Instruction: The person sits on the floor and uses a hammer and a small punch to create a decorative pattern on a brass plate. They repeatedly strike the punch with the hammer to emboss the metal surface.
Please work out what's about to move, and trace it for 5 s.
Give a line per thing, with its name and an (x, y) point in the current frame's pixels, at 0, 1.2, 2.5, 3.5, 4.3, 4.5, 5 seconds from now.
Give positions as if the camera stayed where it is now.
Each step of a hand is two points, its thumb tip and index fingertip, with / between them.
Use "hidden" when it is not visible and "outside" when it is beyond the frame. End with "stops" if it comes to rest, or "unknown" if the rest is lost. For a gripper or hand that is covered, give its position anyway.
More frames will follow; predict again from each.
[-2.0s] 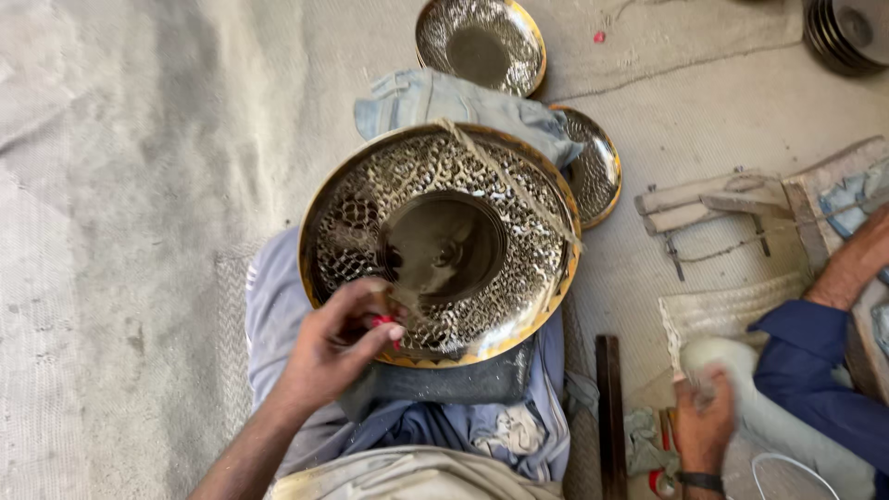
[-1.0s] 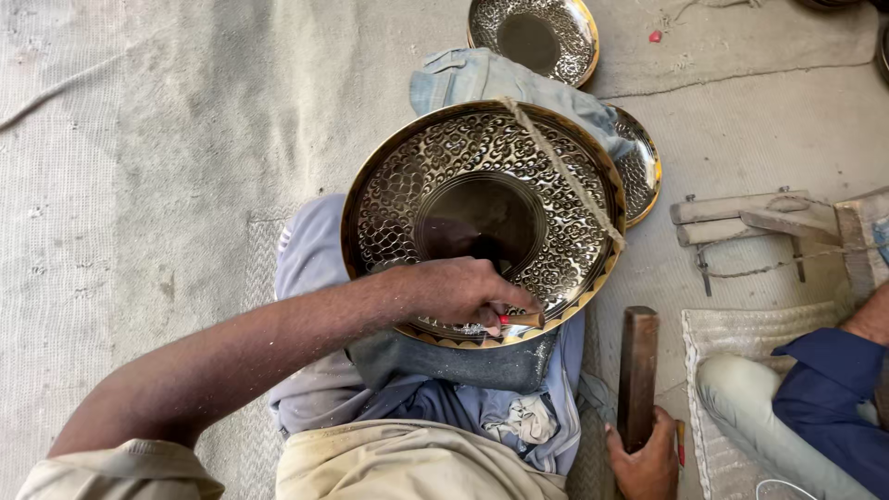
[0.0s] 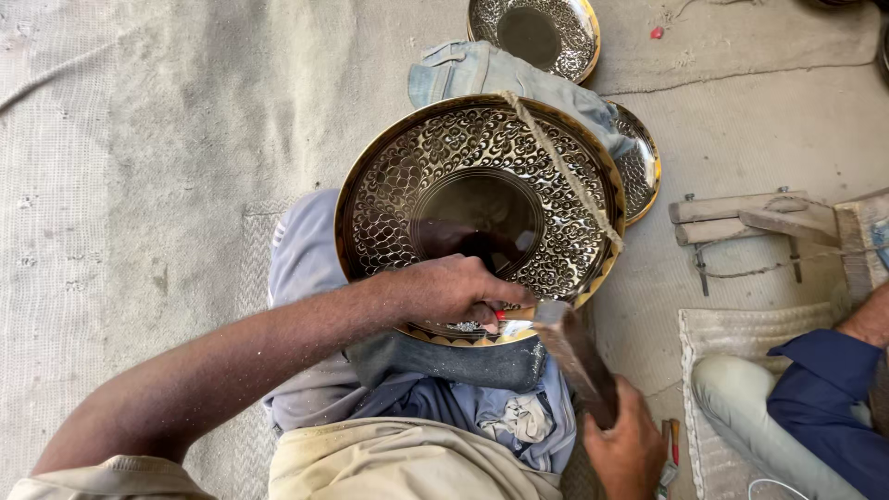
small punch with wooden handle and red band: (504, 315) (499, 316) (478, 274) (500, 300) (500, 294) stops
dark wooden bar mallet: (590, 386) (629, 406) hidden (659, 360) (623, 355) (621, 355) (612, 357)
left hand: (496, 332)/(537, 305) (493, 330)/(532, 308) (474, 299)/(497, 251) (495, 313)/(524, 278) stops
right hand: (588, 409)/(622, 378) (579, 409)/(614, 381) (571, 440)/(599, 419) (620, 350)/(650, 333) (614, 380)/(629, 322) (617, 373)/(628, 319) (611, 379)/(633, 329)

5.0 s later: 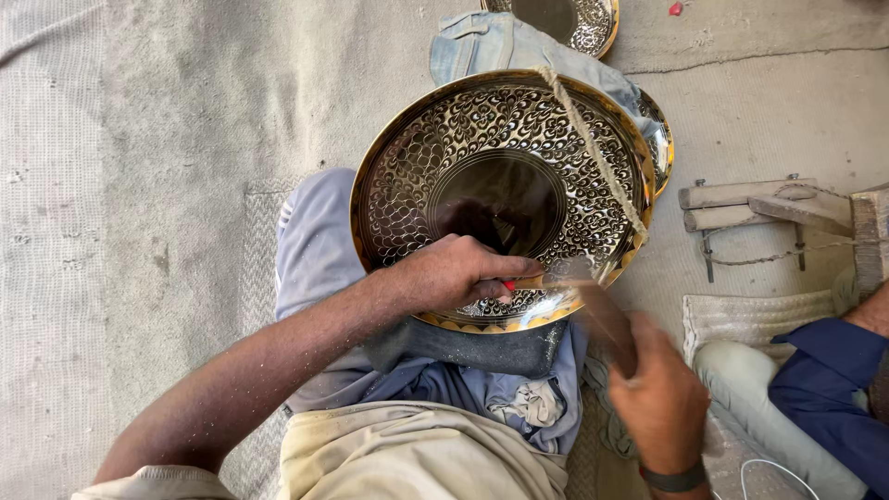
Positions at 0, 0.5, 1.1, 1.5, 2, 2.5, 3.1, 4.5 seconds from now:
small punch with wooden handle and red band: (513, 283) (507, 289) (429, 294) (432, 291) (432, 291) (430, 284) (434, 291) (432, 284)
dark wooden bar mallet: (622, 349) (610, 348) (611, 337) (573, 243) (585, 254) (576, 250) (580, 261) (589, 262)
left hand: (506, 303)/(542, 270) (504, 297)/(533, 264) (438, 298)/(421, 284) (446, 297)/(424, 270) stops
right hand: (618, 368)/(642, 320) (600, 367)/(622, 322) (575, 362)/(608, 316) (565, 275)/(562, 207) (600, 255)/(546, 215) (591, 272)/(547, 206) (587, 295)/(552, 221) (602, 280)/(554, 224)

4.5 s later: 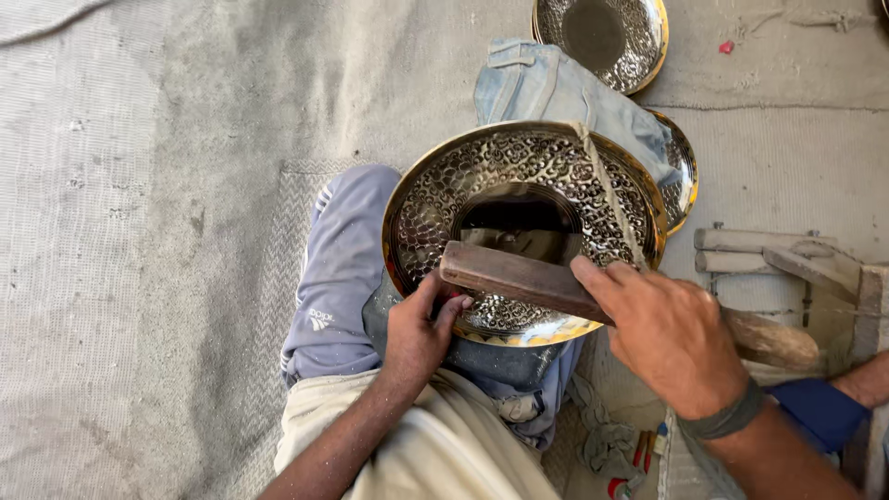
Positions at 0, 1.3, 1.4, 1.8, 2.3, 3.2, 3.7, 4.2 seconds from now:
small punch with wooden handle and red band: (453, 292) (453, 281) (455, 285) (454, 279) (453, 279) (470, 283) stops
dark wooden bar mallet: (611, 300) (593, 296) (611, 275) (586, 302) (594, 297) (589, 324) (586, 343) (584, 348)
left hand: (465, 302)/(451, 279) (463, 301)/(454, 268) (462, 303)/(454, 269) (463, 304)/(454, 278) (461, 298)/(453, 264) (469, 300)/(473, 267) (470, 298)/(480, 264) (470, 297)/(481, 262)
right hand: (621, 319)/(583, 256) (584, 318)/(600, 249) (591, 304)/(617, 240) (589, 330)/(591, 264) (586, 321)/(599, 257) (589, 339)/(610, 285) (581, 358)/(597, 302) (574, 370)/(594, 313)

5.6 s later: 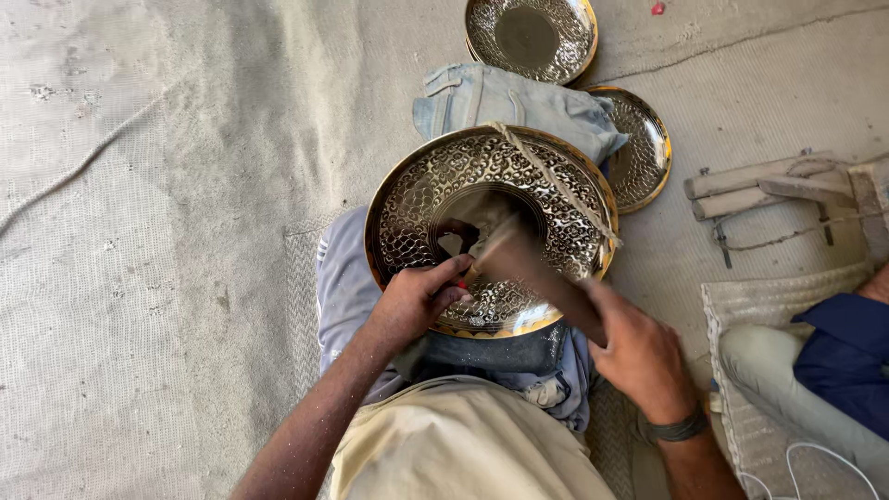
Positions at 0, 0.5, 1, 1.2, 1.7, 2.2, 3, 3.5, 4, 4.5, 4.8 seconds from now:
dark wooden bar mallet: (583, 312) (599, 314) (589, 318) (592, 320) (591, 317) (595, 309) (587, 320) (589, 324) (580, 334) (578, 335) (621, 326)
right hand: (588, 341)/(591, 285) (582, 338)/(600, 289) (584, 337)/(598, 285) (585, 341)/(605, 290) (583, 336)/(603, 284) (579, 335)/(590, 290) (585, 343)/(597, 285) (580, 344)/(597, 291) (577, 358)/(591, 303) (575, 360)/(587, 304) (587, 338)/(607, 310)

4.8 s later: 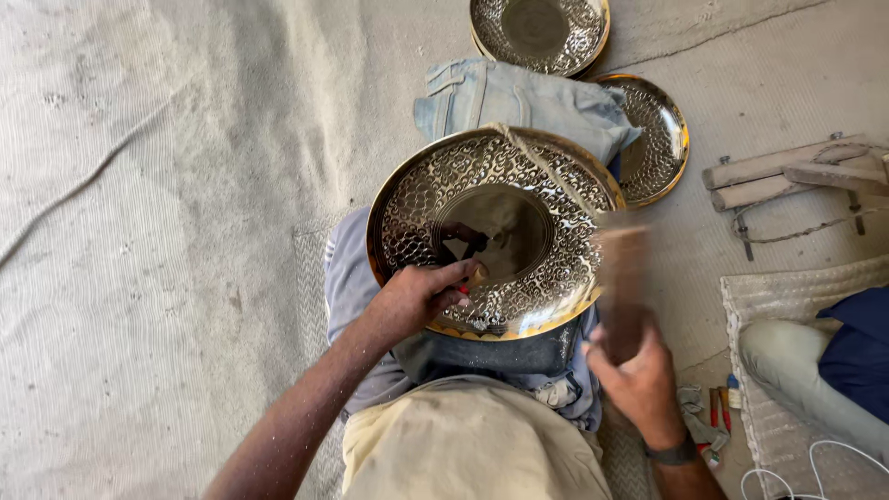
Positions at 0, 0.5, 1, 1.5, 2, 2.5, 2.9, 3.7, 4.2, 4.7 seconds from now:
small punch with wooden handle and red band: (468, 285) (477, 295) (488, 290) (487, 292) (489, 290) (492, 294) stops
dark wooden bar mallet: (622, 326) (633, 354) (623, 319) (616, 322) (639, 315) (665, 315) (623, 325) (631, 334) (630, 341) (627, 341)
left hand: (462, 298)/(475, 261) (482, 310)/(487, 277) (489, 309)/(492, 270) (488, 309)/(494, 271) (490, 307)/(497, 269) (491, 313)/(500, 274) (491, 310)/(503, 271) (491, 314)/(503, 274) stops
right hand: (587, 339)/(607, 310) (588, 368)/(610, 342) (613, 339)/(627, 284) (625, 353)/(628, 290) (628, 349)/(652, 295) (627, 347)/(646, 308) (629, 356)/(642, 300) (623, 360)/(643, 311) (617, 368)/(641, 317) (614, 369)/(639, 318)

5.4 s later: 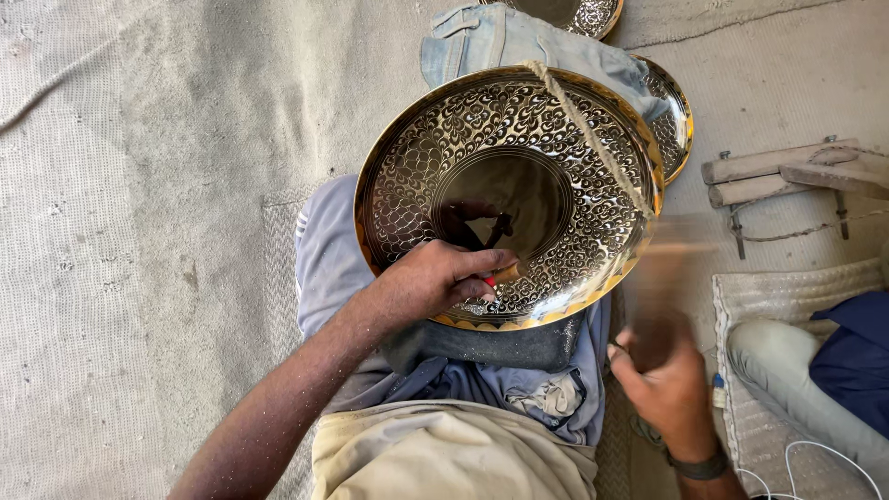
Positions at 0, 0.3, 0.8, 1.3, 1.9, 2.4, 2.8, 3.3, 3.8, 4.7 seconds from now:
small punch with wooden handle and red band: (496, 278) (496, 279) (493, 274) (497, 275) (495, 273) (496, 278) (494, 278) (495, 260) stops
dark wooden bar mallet: (654, 328) (622, 331) (656, 326) (653, 333) (623, 331) (659, 337) (650, 341) (632, 338) (628, 311) (677, 305)
left hand: (488, 296)/(510, 257) (488, 294)/(512, 256) (486, 290)/(513, 257) (489, 291)/(512, 253) (487, 290)/(513, 255) (488, 292)/(519, 257) (486, 289)/(519, 255) (492, 281)/(509, 237) stops
right hand: (617, 349)/(638, 320) (613, 355)/(636, 304) (622, 348)/(651, 308) (623, 341)/(647, 301) (620, 358)/(638, 310) (618, 345)/(647, 320) (613, 357)/(642, 326) (589, 358)/(614, 341) (625, 339)/(651, 286) (631, 326)/(659, 297)

